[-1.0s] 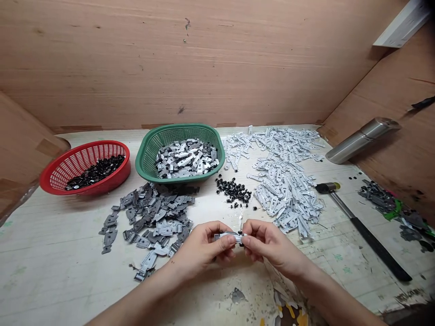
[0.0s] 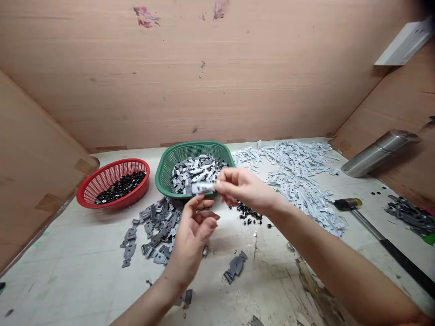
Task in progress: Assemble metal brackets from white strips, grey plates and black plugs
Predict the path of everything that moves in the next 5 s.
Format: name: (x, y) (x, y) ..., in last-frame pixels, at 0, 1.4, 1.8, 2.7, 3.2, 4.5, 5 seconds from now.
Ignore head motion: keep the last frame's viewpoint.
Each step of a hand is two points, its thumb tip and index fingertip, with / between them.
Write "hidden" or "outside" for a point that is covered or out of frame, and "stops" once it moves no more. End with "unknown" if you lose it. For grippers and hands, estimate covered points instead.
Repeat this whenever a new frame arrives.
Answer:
grey plate: (235, 267) hidden (242, 238) (249, 251) stops
black plug: hidden hidden hidden hidden hidden (259, 218) (273, 236)

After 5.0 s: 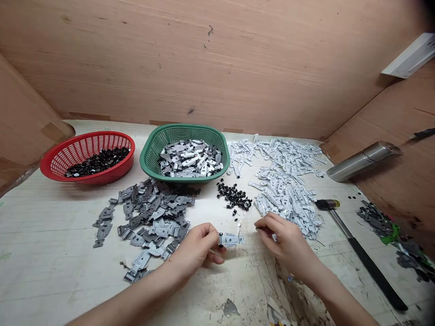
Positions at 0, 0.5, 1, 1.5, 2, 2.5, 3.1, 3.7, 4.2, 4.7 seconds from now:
black plug: (258, 229) (241, 240) (241, 238) (240, 238) (239, 236) (241, 236) (241, 237) (240, 244) (236, 241) (239, 252)
white strip: hidden hidden hidden (263, 200) (255, 234) (236, 235) (234, 236) (230, 243) (227, 239) (232, 248)
left hand: (221, 234)/(217, 241) (225, 236)/(220, 242) (224, 233)/(218, 240) (222, 233)/(217, 242) (223, 232)/(215, 240) (224, 234)/(217, 240) (225, 234)/(216, 240) (239, 245)/(234, 245) (237, 240)/(232, 243) (234, 240)/(234, 251)
right hand: (262, 230)/(256, 232) (249, 247)/(242, 250) (269, 201)/(270, 205) (261, 202)/(263, 203) (269, 232)/(273, 235) (247, 233)/(251, 243) (247, 239)/(251, 239) (240, 246)/(245, 249) (240, 242)/(244, 249) (249, 255)/(234, 247)

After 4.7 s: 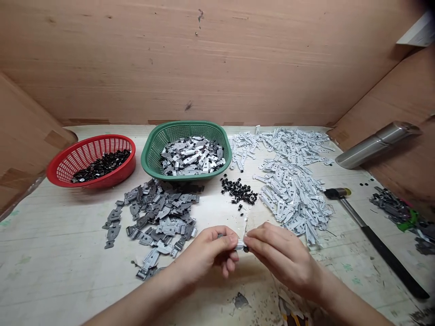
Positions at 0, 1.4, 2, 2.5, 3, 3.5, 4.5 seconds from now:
black plug: hidden (247, 213) (247, 218) (246, 227) (233, 233) (229, 232) (231, 235)
left hand: (240, 235)/(241, 246) (225, 236)/(236, 217) (234, 237)/(245, 231) (235, 225)/(223, 227) (236, 231)/(231, 239) (230, 230)/(225, 237) (232, 233)/(227, 239)
right hand: (256, 249)/(240, 243) (253, 217)/(248, 219) (253, 219)/(249, 220) (253, 229)/(249, 230) (246, 237)/(238, 239) (251, 209)/(248, 209) (259, 239)/(256, 238)

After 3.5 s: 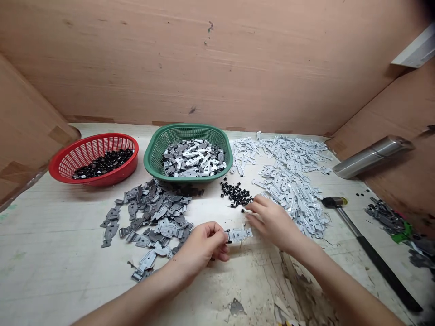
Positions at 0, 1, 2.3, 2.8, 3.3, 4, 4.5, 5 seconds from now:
grey plate: (239, 235) (239, 240) (238, 237) (239, 239) (238, 240) (231, 240) (221, 233) (225, 237)
black plug: hidden (249, 238) (247, 235) (248, 237) (248, 239) (243, 241) (233, 232) (236, 236)
white strip: hidden hidden (256, 236) (241, 237) (240, 238) (236, 239) (224, 232) (228, 235)
left hand: (229, 234)/(224, 241) (231, 237)/(226, 243) (231, 234)/(224, 240) (231, 235)/(225, 240) (233, 235)/(225, 241) (242, 238)/(233, 236) (230, 235)/(227, 224) (235, 238)/(226, 231)
right hand: (250, 214)/(247, 214) (258, 244)/(255, 243) (269, 230)/(276, 237) (252, 235)/(260, 243) (251, 239)/(250, 244) (243, 239)/(249, 248) (235, 229)/(240, 238) (234, 239)/(240, 245)

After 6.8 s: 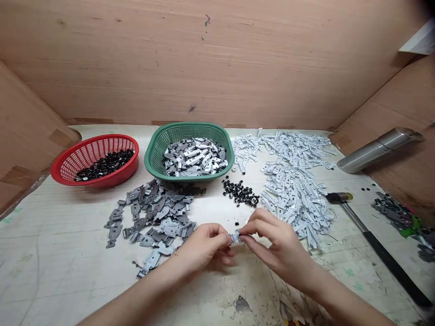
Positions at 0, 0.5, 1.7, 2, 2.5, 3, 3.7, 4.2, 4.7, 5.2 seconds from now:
grey plate: (236, 239) (236, 237) (241, 234) (238, 229) (241, 231) (240, 232) (240, 232) (243, 235) stops
black plug: (239, 235) (234, 237) (232, 236) (230, 232) (231, 234) (231, 234) (231, 234) (233, 236) stops
black plug: hidden hidden (251, 235) (248, 226) (249, 228) (248, 228) (249, 229) (251, 231) (251, 231) (253, 236)
white strip: hidden hidden hidden hidden (265, 189) (272, 241) (278, 245) (248, 232) (245, 233) (245, 236)
right hand: (249, 233)/(242, 237) (248, 236)/(243, 239) (259, 236)/(252, 239) (270, 231)/(266, 231) (262, 191)/(265, 194) (277, 228)/(275, 232) (283, 244)/(288, 251) (260, 226)/(265, 237) (257, 228)/(262, 239) (257, 236)/(257, 238)

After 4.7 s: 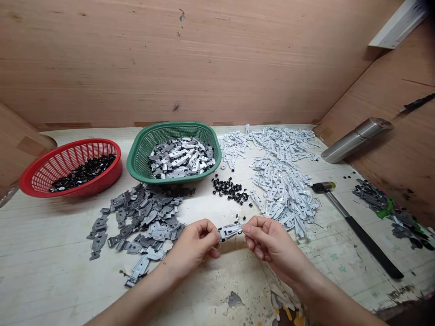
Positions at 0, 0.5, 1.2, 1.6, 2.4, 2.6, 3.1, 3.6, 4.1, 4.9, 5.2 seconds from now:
grey plate: (230, 233) (231, 235) (212, 194) hidden hidden hidden hidden hidden hidden hidden hidden
white strip: (232, 231) (233, 233) (216, 193) hidden hidden hidden hidden hidden hidden hidden hidden
grey plate: hidden hidden hidden (181, 229) (215, 229) (217, 234) (223, 231) (224, 233) (223, 235) (230, 232) (229, 230)
black plug: hidden hidden hidden hidden (242, 211) (242, 212) (232, 223) (222, 233) (221, 235) stops
left hand: (225, 231)/(217, 239) (225, 235)/(217, 241) (202, 206)/(209, 200) (185, 236)/(182, 229) (217, 237)/(218, 221) (214, 237)/(220, 234) (219, 236)/(220, 232) (224, 229)/(217, 229) (222, 233)/(215, 229) (222, 229)/(217, 238) (222, 224)/(215, 236)
right hand: (243, 224)/(249, 235) (244, 232)/(245, 234) (222, 195)/(226, 202) (227, 192)/(228, 197) (246, 213)/(241, 217) (248, 213)/(245, 217) (238, 225)/(233, 228) (233, 235)/(228, 239) (231, 238)/(224, 242) (240, 219)/(244, 226) (247, 186)/(248, 190)

